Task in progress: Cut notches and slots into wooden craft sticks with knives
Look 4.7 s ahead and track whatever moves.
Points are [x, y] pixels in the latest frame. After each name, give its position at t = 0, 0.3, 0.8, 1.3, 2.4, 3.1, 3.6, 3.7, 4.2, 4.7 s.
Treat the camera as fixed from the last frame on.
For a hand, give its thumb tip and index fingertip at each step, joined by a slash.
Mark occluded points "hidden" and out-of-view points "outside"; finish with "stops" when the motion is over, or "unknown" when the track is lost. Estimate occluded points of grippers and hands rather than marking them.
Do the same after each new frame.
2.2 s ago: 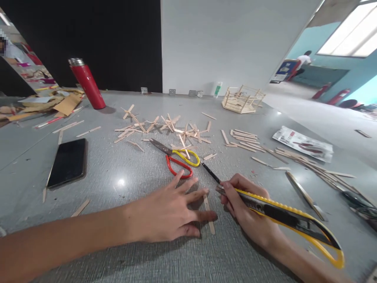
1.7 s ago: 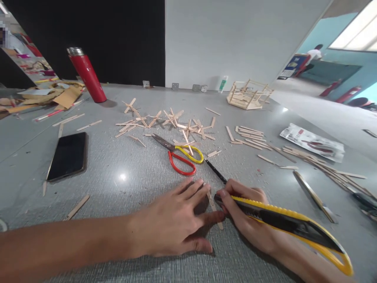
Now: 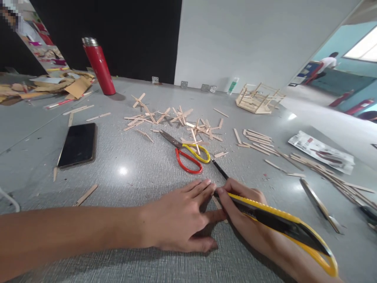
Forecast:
large yellow utility knife: [279, 222] [276, 225] [280, 222] [276, 224] [280, 224] [277, 222] [295, 210] [285, 214] [279, 185] [279, 185]
slim metal craft knife: [320, 204] [320, 204] [320, 204] [320, 204] [320, 204] [320, 204] [320, 204] [320, 204] [326, 199] [315, 160]
wooden craft stick with marked slot: [219, 205] [218, 205] [218, 204] [217, 203] [219, 205] [218, 205] [214, 203] [213, 215] [258, 206] [308, 242]
left hand: [217, 246]/[229, 209] [216, 245]/[227, 209] [215, 244]/[228, 209] [214, 240]/[227, 208] [213, 238]/[226, 208] [214, 239]/[226, 209] [211, 229]/[223, 207] [200, 211]/[208, 208] [241, 192]/[236, 203] unknown
right hand: [217, 187]/[227, 204] [217, 188]/[229, 206] [219, 186]/[228, 205] [217, 187]/[231, 206] [219, 188]/[229, 205] [218, 189]/[226, 204] [229, 183]/[233, 200] [245, 177]/[239, 174] [306, 172]/[307, 164] [306, 165]/[290, 165]

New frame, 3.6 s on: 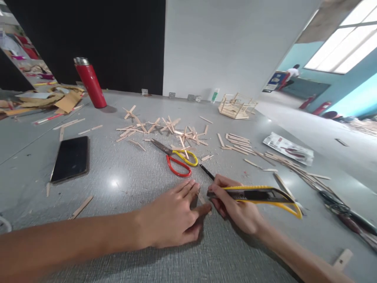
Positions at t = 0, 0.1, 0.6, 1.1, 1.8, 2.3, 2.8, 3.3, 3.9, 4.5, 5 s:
large yellow utility knife: [257, 196] [254, 201] [248, 180] stops
slim metal craft knife: [285, 188] [285, 188] [291, 188] [274, 156] [271, 178] [258, 182] [266, 198] [261, 206] [249, 209] [241, 208] [244, 214]
wooden craft stick with marked slot: [203, 201] [202, 213] [228, 194] [245, 208] [237, 188] [204, 176] [197, 204] [203, 203] [206, 201] stops
left hand: [201, 224]/[210, 203] [191, 210]/[198, 207] [213, 185]/[212, 194] [243, 190]/[228, 201] [243, 170]/[227, 188] [199, 178]/[190, 193] [191, 207]/[184, 215] [204, 228]/[215, 216] [216, 252]/[220, 209] [214, 249]/[221, 210] [206, 240]/[218, 207]
right hand: [213, 182]/[218, 196] [226, 175]/[222, 173] [276, 167]/[276, 160] [270, 161]/[260, 162] [258, 185]/[244, 190] [253, 185]/[240, 192] [241, 181]/[229, 191] [215, 194]/[224, 207] [211, 189]/[220, 210] [207, 186]/[220, 209] [208, 191]/[219, 211]

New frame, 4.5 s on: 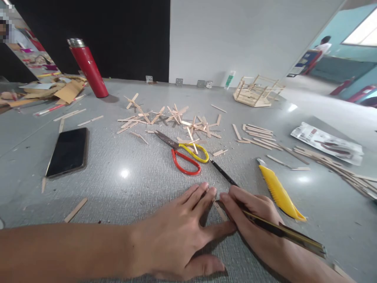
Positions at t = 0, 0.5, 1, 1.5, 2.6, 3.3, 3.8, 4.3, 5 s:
slim metal craft knife: [274, 227] [276, 233] [273, 214] [270, 210] [261, 190] [277, 215] [274, 205] [270, 198] [270, 202]
left hand: [231, 275]/[239, 220] [219, 258]/[235, 217] [219, 262]/[235, 218] [221, 258]/[236, 218] [209, 225]/[218, 198] [212, 228]/[215, 195] [211, 228]/[214, 195] [210, 227]/[213, 194] [214, 231]/[215, 196]
right hand: [222, 191]/[239, 221] [222, 196]/[237, 222] [221, 189]/[236, 215] [232, 179]/[223, 199] [237, 173]/[243, 183] [280, 177]/[260, 218] [288, 169]/[266, 211] [279, 164]/[260, 201] [282, 168]/[258, 204]

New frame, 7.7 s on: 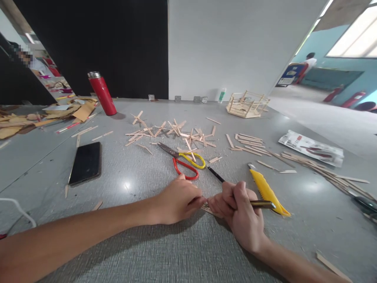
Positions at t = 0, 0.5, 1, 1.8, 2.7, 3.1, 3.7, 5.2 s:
slim metal craft knife: [244, 204] [246, 198] [245, 198] [244, 199] [245, 202] [247, 200] [249, 200] [257, 192]
wooden craft stick with marked slot: [208, 210] [213, 209] [212, 203] [212, 204] [211, 204] [211, 204] [213, 206] [222, 210]
left hand: [206, 200]/[189, 208] [208, 231]/[211, 207] [214, 244]/[223, 213] [216, 254]/[220, 208] [214, 253]/[222, 207] [211, 251]/[222, 209] [209, 244]/[219, 208] [202, 207]/[211, 188]
right hand: [244, 179]/[236, 210] [245, 173]/[236, 204] [246, 171]/[237, 202] [241, 170]/[237, 203] [239, 172]/[238, 203] [243, 171]/[240, 202] [244, 170]/[240, 203] [243, 166]/[250, 196]

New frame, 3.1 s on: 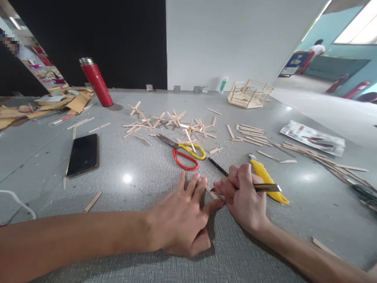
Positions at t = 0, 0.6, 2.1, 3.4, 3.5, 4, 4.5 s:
slim metal craft knife: [250, 188] [251, 188] [260, 180] [286, 170] [293, 170] [263, 193] [261, 199]
wooden craft stick with marked slot: [212, 193] [213, 195] [223, 199] [253, 191] [252, 194] [266, 219] [264, 236]
left hand: [212, 237]/[222, 198] [210, 231]/[220, 196] [203, 196]/[211, 178] [265, 202]/[249, 228] [270, 205]/[247, 232] [274, 230]/[259, 241] [259, 242]/[260, 259]
right hand: [246, 159]/[242, 190] [247, 158]/[242, 191] [246, 154]/[253, 184] [272, 166]/[256, 178] [282, 165]/[262, 175] [273, 162]/[253, 174] [273, 158]/[261, 175]

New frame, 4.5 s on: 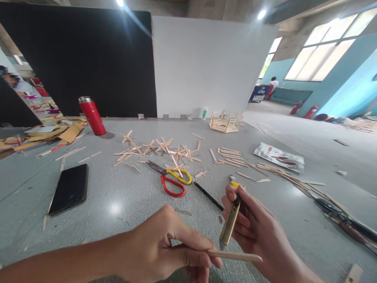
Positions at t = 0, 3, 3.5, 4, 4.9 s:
slim metal craft knife: [230, 220] hidden [230, 250] [228, 249] [233, 243]
wooden craft stick with marked slot: [227, 255] [208, 234] [188, 233] stops
left hand: [220, 260]/[228, 279] [204, 229]/[193, 248] [186, 228]/[176, 238] [184, 226]/[174, 236] [184, 227]/[174, 236]

